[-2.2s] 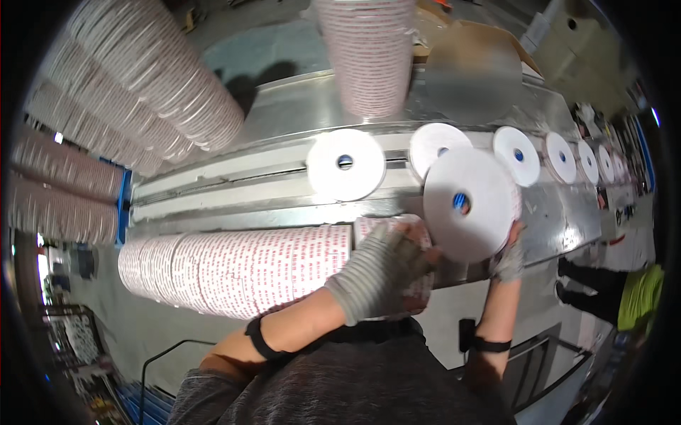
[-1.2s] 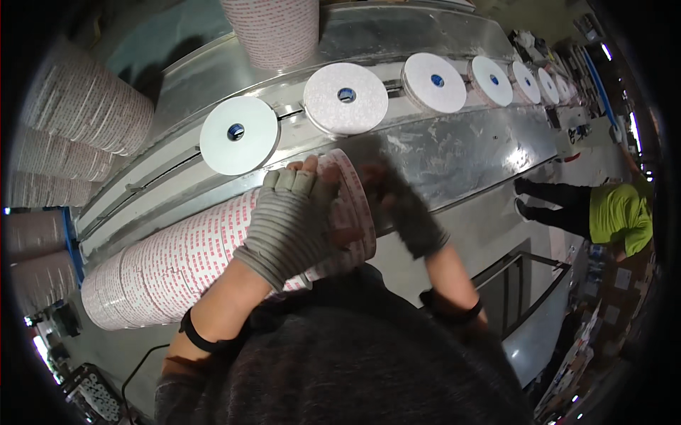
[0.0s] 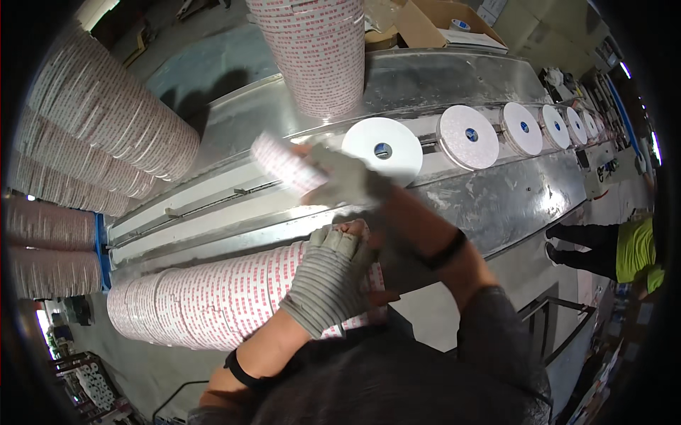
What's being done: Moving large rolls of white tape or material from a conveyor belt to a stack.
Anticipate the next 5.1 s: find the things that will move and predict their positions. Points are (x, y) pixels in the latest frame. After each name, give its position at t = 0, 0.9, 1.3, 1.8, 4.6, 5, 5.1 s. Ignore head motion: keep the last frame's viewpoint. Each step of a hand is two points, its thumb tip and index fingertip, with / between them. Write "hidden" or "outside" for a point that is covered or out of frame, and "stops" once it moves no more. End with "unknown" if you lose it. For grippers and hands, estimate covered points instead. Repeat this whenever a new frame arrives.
long stack of red-printed tape rolls: (239, 297) (270, 289) (313, 276) (240, 296) (237, 308) stops
white tape roll: (289, 167) (470, 164) (470, 164) (470, 164) hidden hidden hidden
white tape roll: hidden hidden hidden hidden (462, 237) (505, 195) (512, 183)
left hand: (386, 295)/(379, 233) (331, 289)/(321, 232) (333, 267)/(328, 216) (336, 273)/(321, 219) (451, 297)/(453, 196) (494, 253)/(460, 170) (502, 244)/(477, 170)
right hand: (316, 196)/(312, 156) (366, 292)/(363, 265) (331, 301)/(352, 244) (364, 273)/(369, 243) (449, 277)/(447, 227) (484, 234)/(489, 208) (488, 231)/(478, 190)

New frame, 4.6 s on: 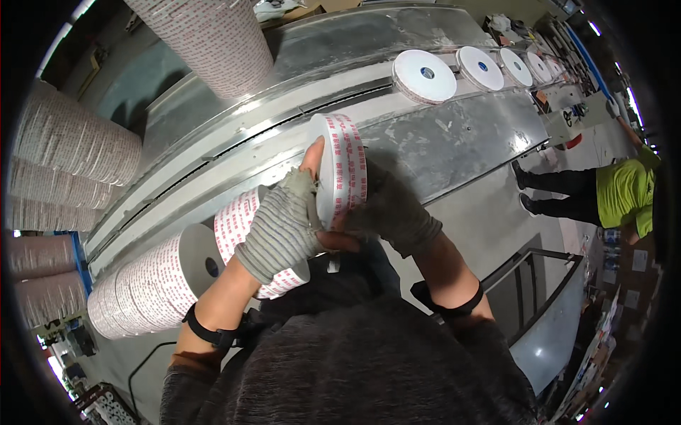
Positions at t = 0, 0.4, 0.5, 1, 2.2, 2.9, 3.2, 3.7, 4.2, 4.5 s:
long stack of red-printed tape rolls: (154, 285) (154, 285) (154, 285) (154, 285) (154, 285) (154, 285) (154, 285) (146, 287) (307, 194) (362, 172)
white tape roll: (338, 172) (390, 119) (398, 105) (408, 80) (476, 62) hidden hidden hidden hidden hidden
white tape roll: hidden hidden hidden hidden hidden (431, 130) (318, 176) hidden hidden hidden
left hand: (355, 245)/(327, 133) (400, 189)/(341, 108) (418, 181)/(365, 104) (284, 274)/(206, 244) (288, 195)/(282, 196) (373, 142)/(359, 124) (141, 225)/(102, 204) (97, 295)/(100, 297) (133, 269)/(136, 266) (178, 240)/(145, 217)
right hand: (333, 219)/(327, 167) (392, 172)/(388, 141) (390, 167)/(375, 126) (376, 114)/(384, 79) (359, 134)/(364, 97) (450, 160)/(442, 138) (349, 211)/(340, 191) (228, 292)/(237, 239) (431, 144)/(422, 135) (444, 163)/(434, 119)

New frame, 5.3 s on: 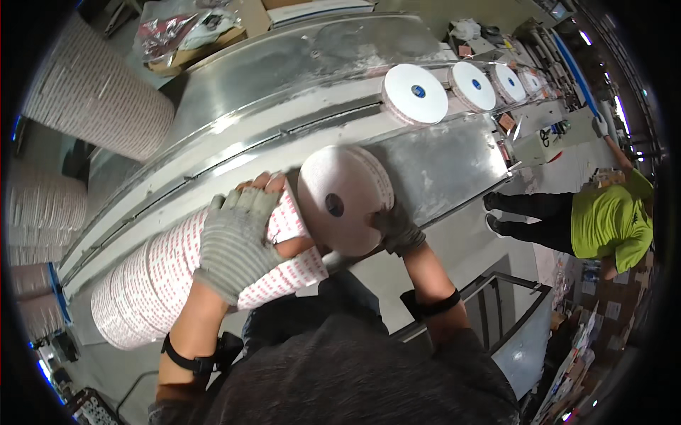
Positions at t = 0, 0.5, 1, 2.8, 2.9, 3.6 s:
long stack of red-printed tape rolls: (202, 266) (242, 254) (186, 247) (144, 274) (149, 272) (139, 285)
white tape roll: (345, 200) (384, 97) (398, 91) hidden hidden hidden
white tape roll: hidden hidden (329, 174) (394, 68) stops
white tape roll: hidden hidden hidden (248, 137) (256, 129) (295, 118)
left hand: (308, 247)/(276, 177) (301, 271)/(265, 194) (294, 249)/(263, 186) (259, 279)/(225, 209) (261, 279)/(227, 208) (249, 292)/(214, 226)
right hand: (357, 225)/(354, 183) (341, 151)/(355, 115) (362, 198)/(335, 179) (239, 179)/(245, 140) (241, 177)/(249, 136) (322, 197)/(298, 177)

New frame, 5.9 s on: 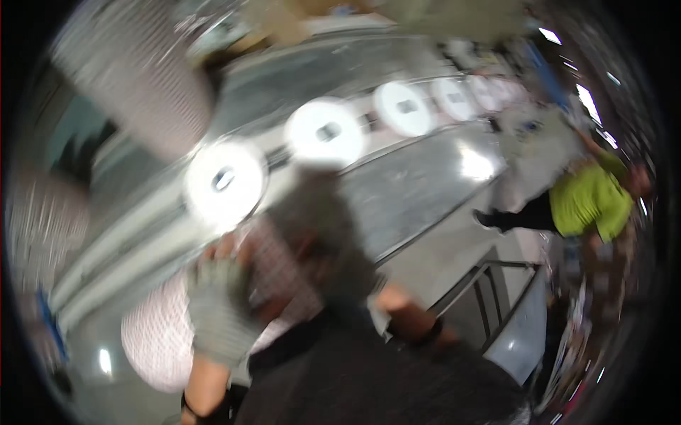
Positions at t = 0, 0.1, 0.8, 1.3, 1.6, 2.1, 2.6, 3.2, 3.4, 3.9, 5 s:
long stack of red-printed tape rolls: (208, 313) (206, 312) (203, 325) (193, 320) (188, 334) (201, 328) (200, 320) (188, 320) (192, 327) (197, 324) (241, 291)
white tape roll: hidden hidden hidden (299, 258) (350, 193) (188, 210) (457, 100) stops
white tape roll: hidden hidden hidden hidden hidden hidden (234, 268) (192, 204) (185, 210) (392, 107) (392, 107)
left hand: (280, 305)/(243, 240) (264, 308)/(231, 247) (309, 322)/(258, 266) (262, 321)/(219, 257) (277, 340)/(230, 279) (251, 347)/(208, 284) (236, 333)/(199, 279) (255, 334)/(209, 277) (244, 326)/(206, 271) (238, 310)/(198, 256) (142, 323)/(135, 304)
right hand: (320, 244)/(306, 225) (287, 304)/(286, 259) (205, 246)/(184, 206) (272, 334)/(274, 264) (380, 205)/(329, 192) (209, 245)/(196, 224) (241, 331)/(243, 272) (189, 255)/(177, 225) (190, 230)/(190, 204) unknown

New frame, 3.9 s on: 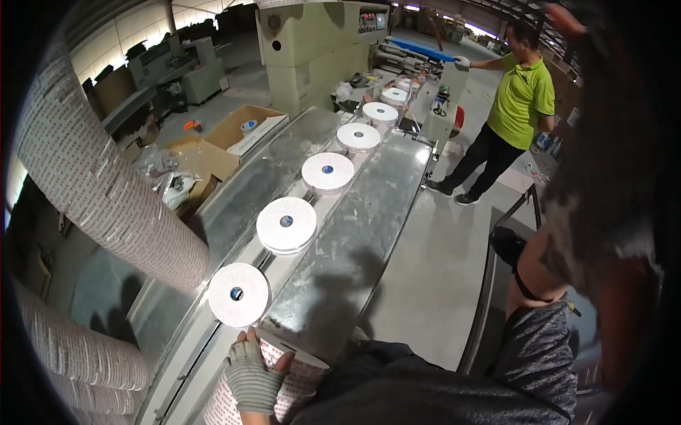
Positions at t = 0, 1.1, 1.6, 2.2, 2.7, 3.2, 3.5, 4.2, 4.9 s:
long stack of red-printed tape rolls: (266, 382) (297, 356) (343, 267) (340, 268) (339, 268) (342, 263) (329, 271) (334, 272) (338, 271)
white tape roll: hidden hidden hidden hidden (361, 178) (340, 156) (373, 106) stops
white tape roll: hidden hidden hidden hidden hidden hidden (368, 182) (320, 169) (351, 124)
left hand: (293, 358)/(246, 332) (222, 409)/(213, 400) (281, 302)/(265, 303) (371, 250)/(332, 226) (372, 256)/(338, 226) (365, 254)/(334, 221) (363, 261)/(326, 227) (365, 269)/(331, 233) (356, 284)/(324, 243)
right hand: (582, 178)/(621, 132) (335, 297)/(334, 274) (371, 246)/(354, 220) (372, 264)/(352, 230) (383, 184)/(366, 179) (331, 218)/(325, 203) (367, 265)/(351, 245) (310, 220)/(302, 205) (303, 242)/(286, 212)

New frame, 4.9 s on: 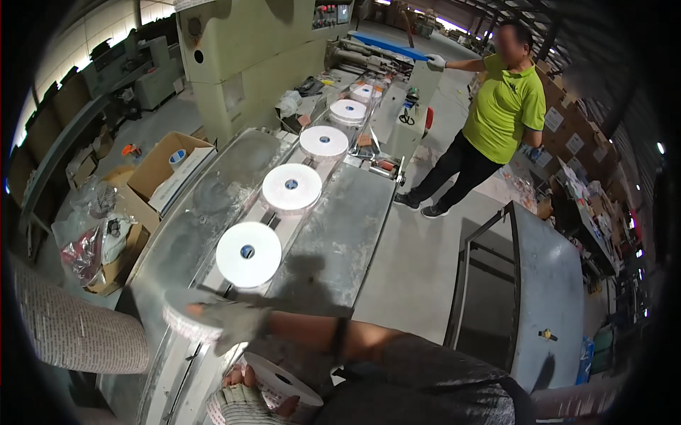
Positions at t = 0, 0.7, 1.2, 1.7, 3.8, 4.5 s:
long stack of red-printed tape rolls: (266, 393) (249, 389) (246, 402) (252, 409) hidden hidden
white tape roll: hidden hidden hidden hidden (244, 393) (300, 342)
white tape roll: hidden hidden hidden hidden (233, 407) (274, 403)
left hand: (290, 399)/(245, 367) (270, 400)/(230, 375) (293, 407)/(238, 378) (279, 406)/(232, 385) (266, 417)/(232, 390) (248, 422)/(250, 404)
right hand: (229, 345)/(207, 303) (285, 388)/(262, 366) (222, 353)/(199, 326) (287, 412)/(261, 384) (261, 411)/(256, 395) (324, 347)/(318, 338)

